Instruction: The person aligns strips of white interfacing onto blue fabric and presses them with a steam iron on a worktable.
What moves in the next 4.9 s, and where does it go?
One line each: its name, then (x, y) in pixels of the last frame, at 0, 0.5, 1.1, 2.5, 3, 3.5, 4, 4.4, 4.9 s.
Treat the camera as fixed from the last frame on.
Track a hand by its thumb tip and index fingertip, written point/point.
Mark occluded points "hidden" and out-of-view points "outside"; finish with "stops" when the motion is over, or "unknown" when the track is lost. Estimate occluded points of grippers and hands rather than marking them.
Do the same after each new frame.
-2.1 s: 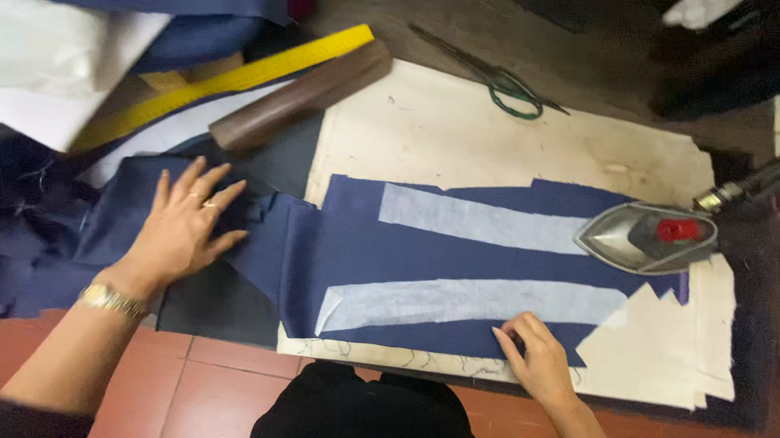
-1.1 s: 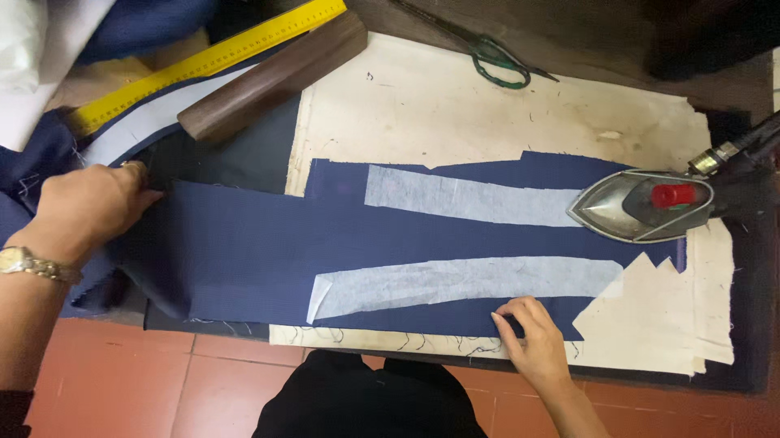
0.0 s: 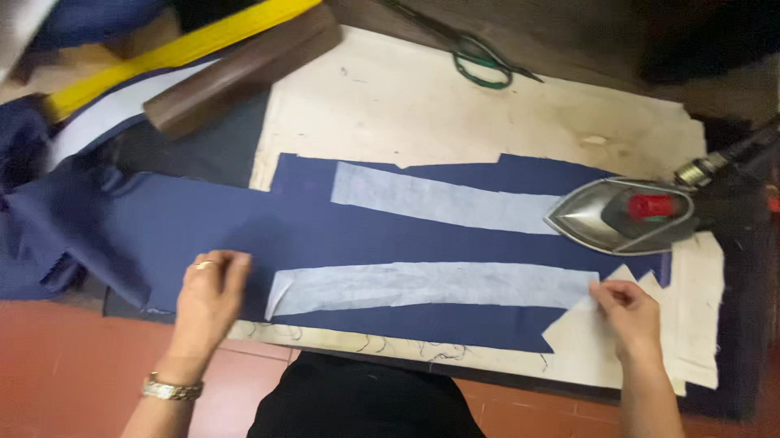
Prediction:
white interfacing strip: (433, 282) (426, 280) (404, 253) (384, 246) (392, 246) (408, 234) (398, 233) (394, 226) (403, 232)
left hand: (246, 264)/(238, 261) (260, 278)/(258, 280) (231, 219)/(239, 218) (222, 226)/(237, 217) (229, 215)/(228, 211) (225, 213)/(224, 207) (238, 206)/(232, 213) (224, 188)/(221, 194) (235, 207)/(231, 212)
right hand: (592, 284)/(599, 286) (597, 284)/(601, 287) (571, 285)/(574, 289) (567, 271)/(571, 271) (571, 263)/(577, 262) (569, 264)/(573, 266) (570, 267)/(572, 268) (586, 266)/(587, 268) (584, 271)/(585, 273)

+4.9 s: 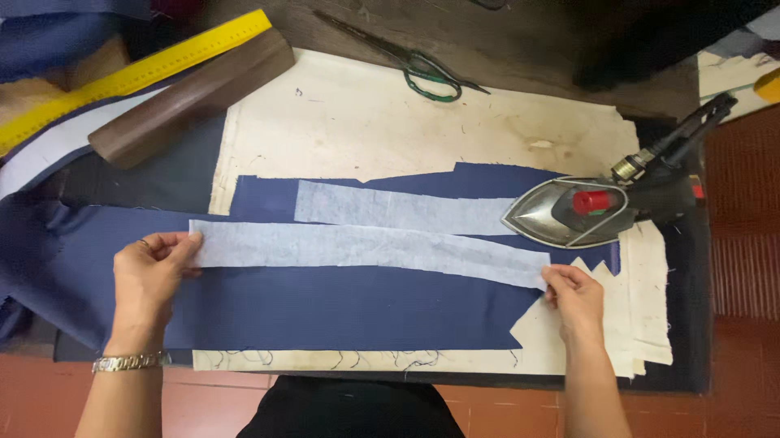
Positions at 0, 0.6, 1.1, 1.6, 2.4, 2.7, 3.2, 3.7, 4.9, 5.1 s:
white interfacing strip: (372, 246) (369, 251) (367, 253) (351, 252) (365, 254) (370, 254) (367, 254) (359, 254) (345, 254) (345, 254)
left hand: (198, 235)/(194, 240) (197, 239)/(190, 244) (187, 246)/(186, 248) (197, 239)/(185, 248) (190, 232)/(178, 245) (202, 241)/(188, 245) (196, 239)/(185, 244) (196, 233)/(186, 239) (172, 235)/(163, 240) (169, 252)/(176, 261)
right hand: (544, 268)/(546, 270) (530, 271)/(532, 271) (533, 276)/(535, 276) (529, 272)/(532, 269) (524, 263)/(530, 264) (526, 268)/(531, 268) (525, 269)/(530, 268) (526, 268)/(532, 270) (625, 249)/(623, 249) (628, 203)/(644, 178)

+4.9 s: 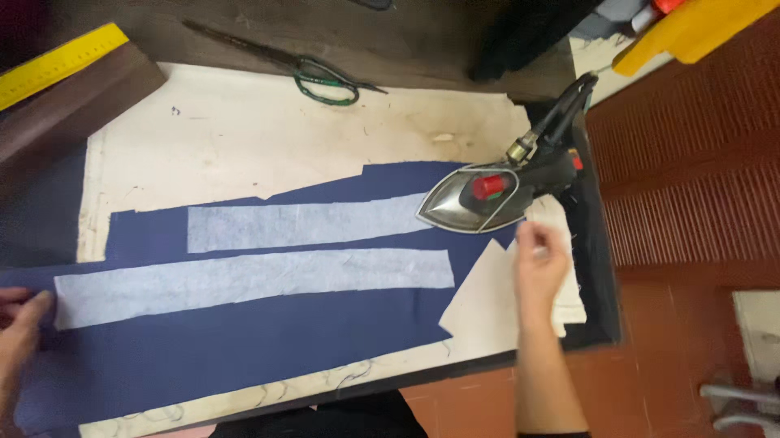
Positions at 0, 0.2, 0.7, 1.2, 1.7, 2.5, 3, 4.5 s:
steam iron: (490, 195) (490, 195) (485, 196) (538, 189) (504, 159) (407, 196) (412, 195) (422, 202)
brown wooden pressing block: (61, 112) (61, 112) (61, 112) (61, 112) (61, 112) (61, 112) (57, 133) (560, 219)
left hand: (46, 290)/(35, 299) (42, 312)/(56, 321) (139, 345)/(130, 348) (132, 349)/(129, 352) (131, 346)/(132, 347) (133, 341)/(129, 346) (82, 140)/(30, 96) (486, 299)/(482, 291)
right hand: (518, 226)/(516, 225) (509, 183)/(518, 158) (493, 213)/(499, 188) (541, 192)/(537, 179) (503, 150)/(499, 136) (397, 212)/(412, 176) (401, 186)/(398, 173) (557, 235)/(572, 213)

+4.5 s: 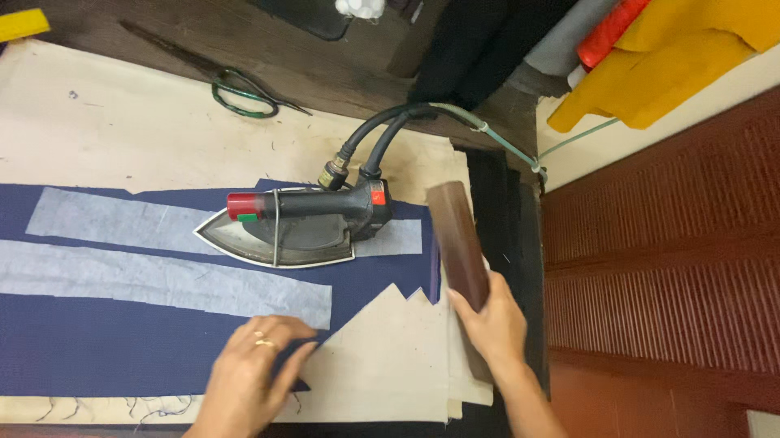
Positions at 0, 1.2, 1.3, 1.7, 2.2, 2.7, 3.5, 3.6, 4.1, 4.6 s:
white interfacing strip: (144, 279) (144, 279) (122, 283) (137, 283) (183, 283) (184, 283) (155, 281) (163, 280) stops
brown wooden pressing block: (468, 277) (430, 284) stops
left hand: (309, 348)/(311, 338) (274, 330)/(281, 310) (270, 329)/(277, 310) (184, 314)/(185, 291) outside outside outside outside outside outside
right hand: (452, 294)/(480, 273) (329, 308)/(314, 296) (334, 303)/(322, 293) (331, 303)/(322, 297) (340, 298)/(336, 293) (335, 295)/(337, 290) (179, 289)/(173, 285) (158, 284)/(147, 284) (139, 273)/(124, 274) (123, 271)/(106, 271)

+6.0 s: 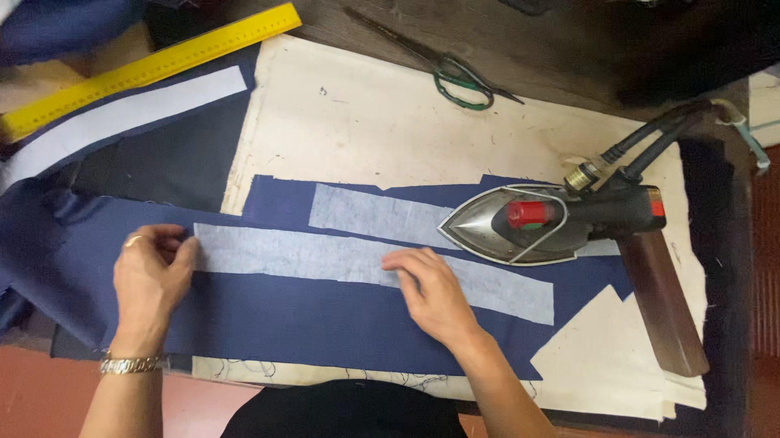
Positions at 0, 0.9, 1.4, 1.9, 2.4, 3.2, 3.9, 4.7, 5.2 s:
left hand: (188, 242)/(181, 237) (361, 281)/(379, 263) (362, 281)/(384, 263) (361, 279)/(384, 265) (365, 277)/(386, 262) (362, 279)/(386, 262) (344, 284)/(360, 257) (233, 270)/(214, 242) (224, 271)/(203, 242)
right hand: (403, 273)/(384, 270) (551, 290)/(555, 289) (556, 292)/(558, 290) (557, 291)/(562, 287) (546, 332)/(535, 320) (585, 304)/(575, 291) (438, 276)/(429, 260) (439, 273)/(429, 265) (504, 257)/(493, 256)

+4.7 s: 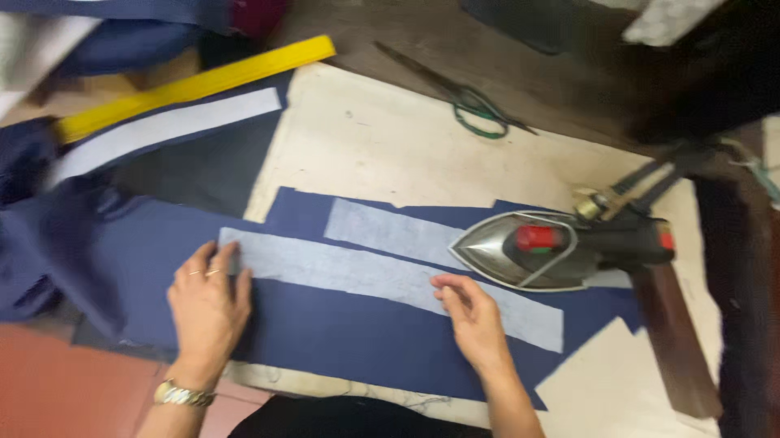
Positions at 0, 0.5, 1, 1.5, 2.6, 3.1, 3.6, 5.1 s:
steam iron: (552, 249) (552, 249) (549, 251) (531, 246) (465, 232) (458, 231) stops
brown wooden pressing block: (673, 326) (673, 326) (673, 326) (673, 326) (673, 326) (673, 326) (734, 320) (672, 304)
left hand: (248, 273)/(233, 245) (239, 275)/(223, 245) (293, 258)/(295, 237) (337, 240)/(345, 227) (258, 302)/(263, 281) (303, 336)/(298, 313) (309, 335)/(294, 318) (307, 348)/(294, 331)
right hand: (446, 291)/(436, 283) (510, 277)/(499, 275) (546, 266)/(571, 243) (516, 257)/(550, 242) (435, 230)/(499, 221) (645, 289)/(685, 268) (652, 308)/(665, 271) (616, 300)/(605, 260)

